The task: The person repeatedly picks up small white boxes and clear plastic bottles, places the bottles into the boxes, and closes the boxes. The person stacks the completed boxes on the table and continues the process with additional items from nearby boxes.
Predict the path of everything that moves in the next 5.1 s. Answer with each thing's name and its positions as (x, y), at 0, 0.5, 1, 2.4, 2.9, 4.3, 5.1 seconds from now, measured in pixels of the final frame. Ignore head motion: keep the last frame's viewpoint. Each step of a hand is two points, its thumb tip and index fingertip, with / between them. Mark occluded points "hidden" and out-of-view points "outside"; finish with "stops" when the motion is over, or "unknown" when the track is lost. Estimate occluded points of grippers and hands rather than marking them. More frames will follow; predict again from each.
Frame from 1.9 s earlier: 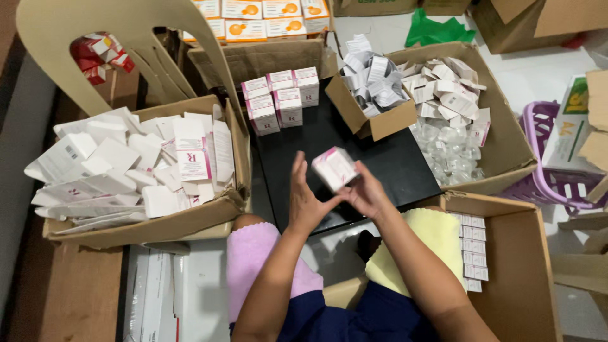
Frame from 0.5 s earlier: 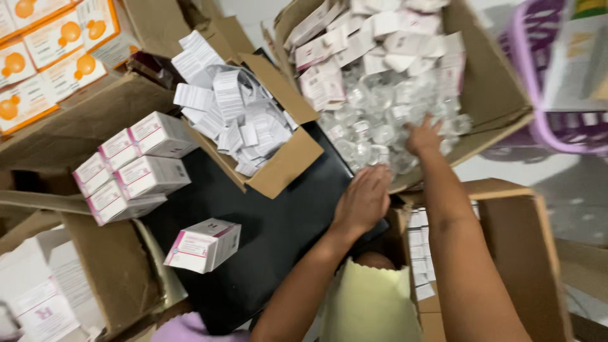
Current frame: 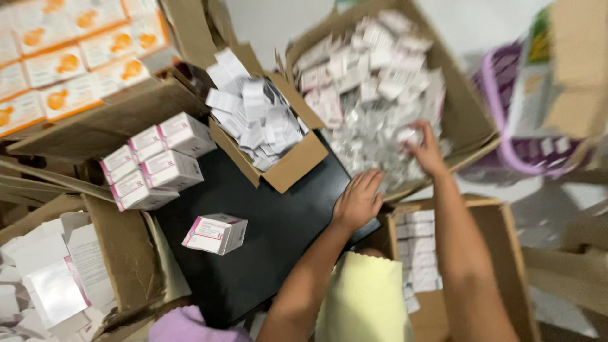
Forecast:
clear plastic bottle: (409, 138) (306, 249) (253, 260) (257, 259) (268, 266) (258, 250) (268, 240)
folded white paper leaflet: hidden hidden (291, 139) (261, 231) (263, 242) (269, 251) (272, 250)
left hand: (380, 192)/(381, 172) (318, 261)/(297, 231) (271, 269)/(242, 246) (271, 270)/(240, 253) (282, 279)/(252, 255) (268, 264)/(239, 240) (274, 254)/(256, 238)
right hand: (405, 143)/(412, 126) (318, 223)/(318, 194) (294, 147)/(289, 144) (280, 248)/(283, 230) (289, 237)/(285, 231) (277, 257)/(281, 255) (263, 259)/(273, 233)

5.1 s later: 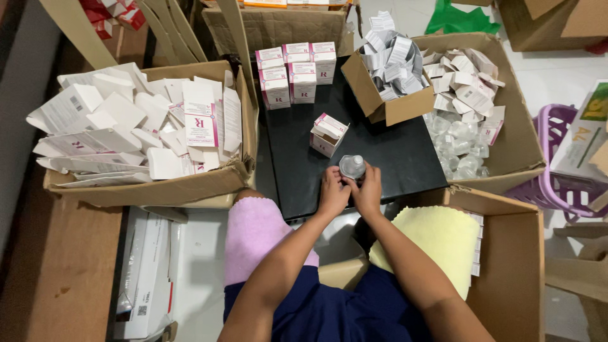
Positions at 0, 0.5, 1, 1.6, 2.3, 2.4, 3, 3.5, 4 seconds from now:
small white and pink carton: (328, 135) (328, 135) (328, 135) (328, 135) (339, 142) (329, 153) (337, 149) (343, 165) (338, 162)
clear plastic bottle: (351, 167) (348, 168) (348, 169) (353, 168) (324, 147) (341, 130) (351, 133) (339, 160) (335, 160)
folded white paper leaflet: (351, 177) (347, 179) (347, 180) (352, 178) (315, 154) (334, 135) (345, 139) hidden hidden
left hand: (349, 182)/(338, 166) (353, 181)/(336, 158) (353, 181)/(339, 157) (353, 171)/(335, 154) (340, 165)/(335, 144) (341, 166)/(337, 150) (333, 170)/(325, 136) (332, 177)/(333, 139) (330, 177)/(328, 137)
right hand: (345, 179)/(362, 160) (349, 182)/(358, 159) (346, 183)/(363, 158) (350, 177)/(364, 160) (324, 162)/(321, 151) (341, 141)/(335, 137) (348, 148)/(357, 124) (352, 174)/(341, 144) (349, 172)/(337, 142)

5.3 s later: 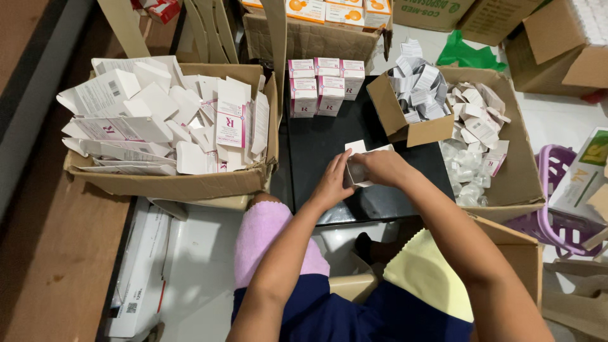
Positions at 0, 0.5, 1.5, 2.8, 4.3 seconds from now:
left hand: (354, 189)/(350, 149) (354, 189)/(350, 149) (357, 188)/(348, 150) (360, 186)/(347, 149) (364, 177)/(341, 148)
right hand: (365, 172)/(354, 159) (371, 198)/(356, 186) (364, 182)/(350, 165) (373, 192)/(362, 178) (361, 175)/(361, 168)

